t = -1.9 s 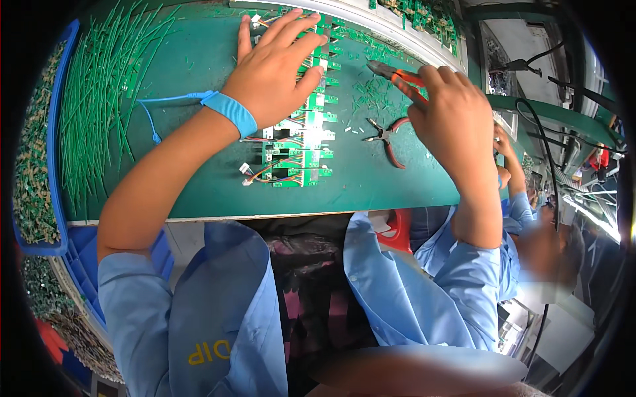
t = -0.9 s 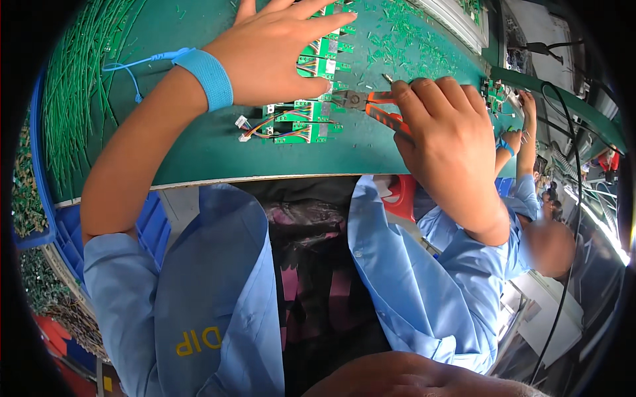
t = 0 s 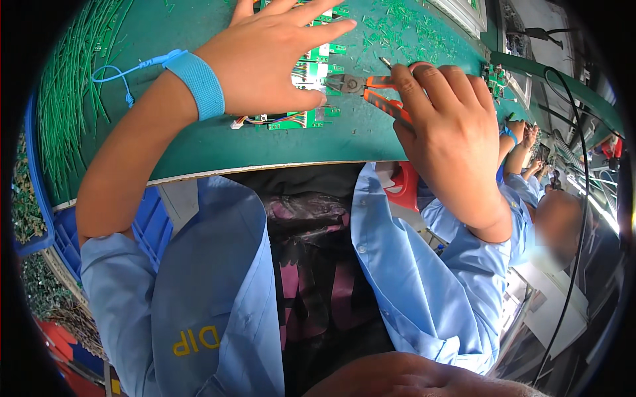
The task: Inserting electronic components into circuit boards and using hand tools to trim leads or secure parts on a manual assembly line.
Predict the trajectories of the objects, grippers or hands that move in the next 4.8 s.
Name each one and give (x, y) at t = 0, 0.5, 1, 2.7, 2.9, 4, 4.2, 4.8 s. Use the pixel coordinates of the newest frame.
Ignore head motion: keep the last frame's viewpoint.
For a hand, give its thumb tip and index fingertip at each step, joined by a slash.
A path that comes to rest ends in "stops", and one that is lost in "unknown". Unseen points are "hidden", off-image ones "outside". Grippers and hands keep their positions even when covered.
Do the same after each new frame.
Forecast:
orange-handled side cutters: (372, 90) (375, 88) (381, 123) (355, 142) (354, 142) (357, 138) (371, 127) (357, 128)
right hand: (413, 109)/(394, 66) (412, 102)/(400, 66) (415, 141)/(403, 100) (349, 178)/(338, 159) (348, 179)/(335, 159) (351, 177)/(342, 154) (356, 169)/(346, 147) (352, 166)/(340, 145)

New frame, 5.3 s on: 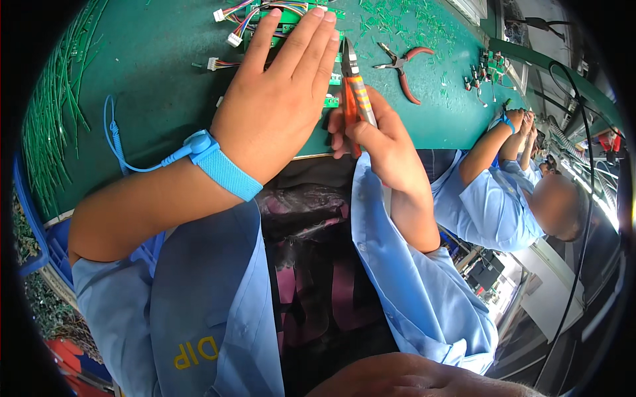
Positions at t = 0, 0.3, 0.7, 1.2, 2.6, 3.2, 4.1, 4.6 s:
orange-handled side cutters: (354, 84) (355, 77) (369, 60) (352, 48) outside outside (460, 68) (460, 68)
green circuit board panel with wires: (293, 25) (293, 25) (293, 25) (286, 14) (295, 30) (297, 26) (257, 25) (257, 20)
left hand: (325, 105)/(348, 42) (313, 100)/(332, 39) (338, 107)/(344, 21) (332, 93)/(330, 12) (327, 32)/outside (330, 34)/outside outside (175, 185)/(174, 153)
right hand: (352, 126)/(334, 97) (354, 121)/(336, 95) (362, 104)/(347, 83) (350, 89)/(334, 69) (359, 35)/(337, 20) (358, 7)/outside (291, 129)/(296, 82) outside

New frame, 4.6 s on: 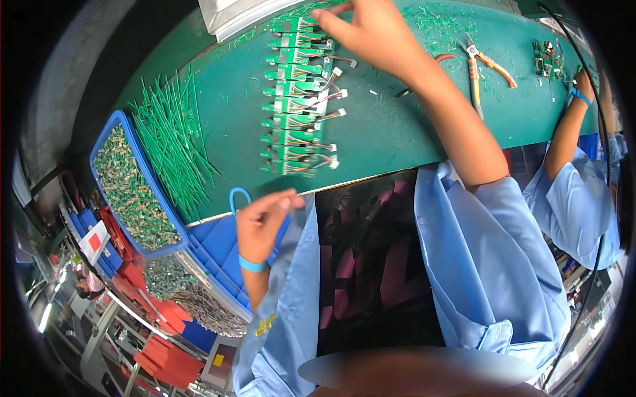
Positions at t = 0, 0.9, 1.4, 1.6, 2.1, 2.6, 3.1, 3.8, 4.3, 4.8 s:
red-handled small pliers: (413, 87) (413, 87) (413, 87) (413, 87) (413, 87) (431, 60) (421, 46) (371, 32) (377, 60) (394, 91)
green circuit board panel with wires: (297, 97) (318, 94) (328, 97) (335, 94) (329, 96) stops
left hand: (281, 200)/(279, 180) (307, 95)/(260, 62) (330, 43)/outside (343, 56)/(323, 6) (339, 111)/(318, 27) (368, 131)/(345, 30) (354, 66)/(331, 25) (341, 68)/(323, 33) (330, 67)/(326, 51) (329, 67)/(324, 57)
right hand: (324, 23)/(333, 11) (308, 40)/(307, 6) (270, 119)/(266, 110) (289, 150)/(286, 149) (453, 116)/(431, 67) (436, 82)/(426, 57) (418, 54)/(418, 50) (368, 38)/(387, 45) (375, 63)/(390, 75) (390, 87)/(401, 96)

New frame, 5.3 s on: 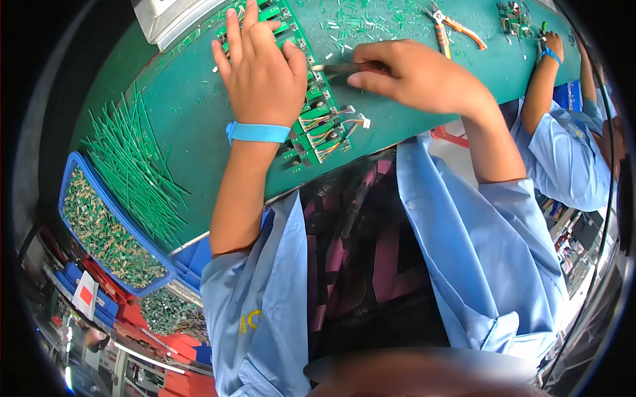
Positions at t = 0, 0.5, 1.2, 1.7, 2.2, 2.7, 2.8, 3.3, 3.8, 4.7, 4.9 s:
red-handled small pliers: (360, 67) (364, 92) (387, 119) (367, 130) (402, 63) (413, 61) stops
green circuit board panel with wires: (294, 81) (291, 76) (297, 81) (293, 79) (290, 75) (285, 71) (287, 66) (280, 70) (284, 88) (279, 95) (279, 95)
thin green board edge strip: hidden hidden hidden hidden (318, 60) (317, 60) (318, 59) (325, 65) (322, 76) (383, 15) (401, 0)
left hand: (289, 40)/(278, 22) (338, 147)/(305, 85) (346, 152)/(306, 82) unknown
right hand: (364, 74)/(378, 80) (369, 99)/(381, 109) (395, 124)/(403, 130) (376, 139)/(384, 135) (381, 69)/(390, 62) (336, 100)/(351, 107) (332, 100)/(346, 105) (349, 98)/(357, 102) (332, 99)/(344, 101) (408, 17)/(400, 21) (382, 36)/(376, 30)

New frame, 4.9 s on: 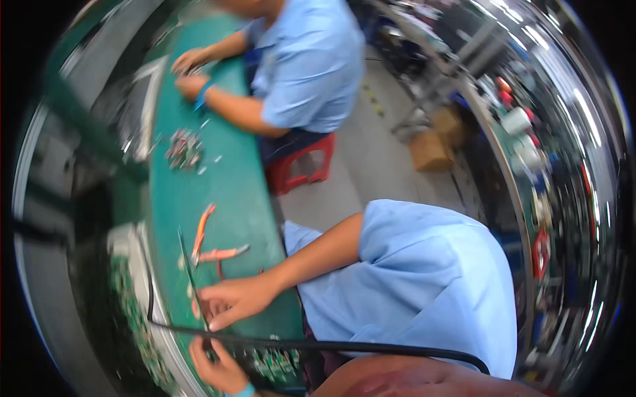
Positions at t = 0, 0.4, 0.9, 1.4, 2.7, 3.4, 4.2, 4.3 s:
orange-handled side cutters: (206, 249) (206, 249) (206, 249) (206, 249) (222, 215) (212, 318) (208, 327) (209, 327)
green circuit board panel with wires: (256, 365) (256, 365) (263, 337) (257, 338) (258, 336) stops
thin green board edge strip: (195, 293) (133, 258) (209, 304) hidden hidden hidden hidden hidden
left hand: (219, 330)/(208, 325) (268, 375)/(245, 375) (319, 347)/(307, 351) (314, 347)/(306, 350) (311, 346)/(289, 349) (215, 353)/(199, 348) (223, 355)/(203, 343) (224, 356)/(203, 344)
right hand: (220, 318)/(217, 315) (161, 281)/(163, 279) (202, 294)/(202, 301) (136, 314)/(134, 305) (245, 215)/(219, 200) (209, 295)/(189, 312) (212, 309)/(190, 327) (212, 309)/(190, 327)

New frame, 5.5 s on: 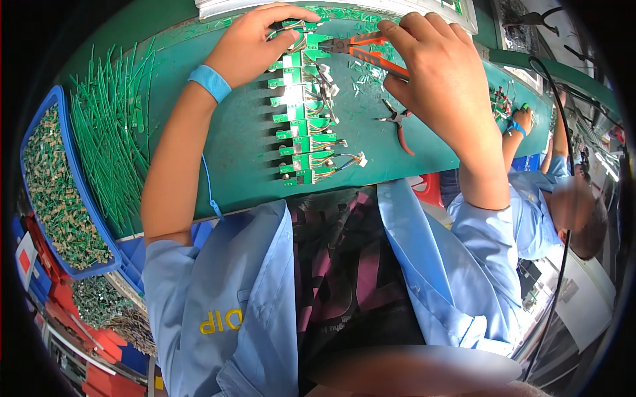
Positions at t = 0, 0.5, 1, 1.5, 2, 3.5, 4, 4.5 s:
orange-handled side cutters: (359, 48) (357, 41) (355, 42) (353, 43) (352, 48) (356, 109) (363, 144) (355, 133)
left hand: (291, 32)/(319, 15) (290, 35)/(313, 22) (291, 32)/(315, 19) (287, 33)/(318, 13) (308, 84)/(318, 33) (321, 170)/(303, 106) (320, 164)/(303, 101) unknown
right hand: (397, 69)/(397, 39) (399, 56)/(396, 27) (396, 58)/(396, 32) (388, 54)/(392, 35) (389, 65)/(391, 41) (394, 134)/(384, 98) (401, 158)/(386, 123) (393, 147)/(376, 112)

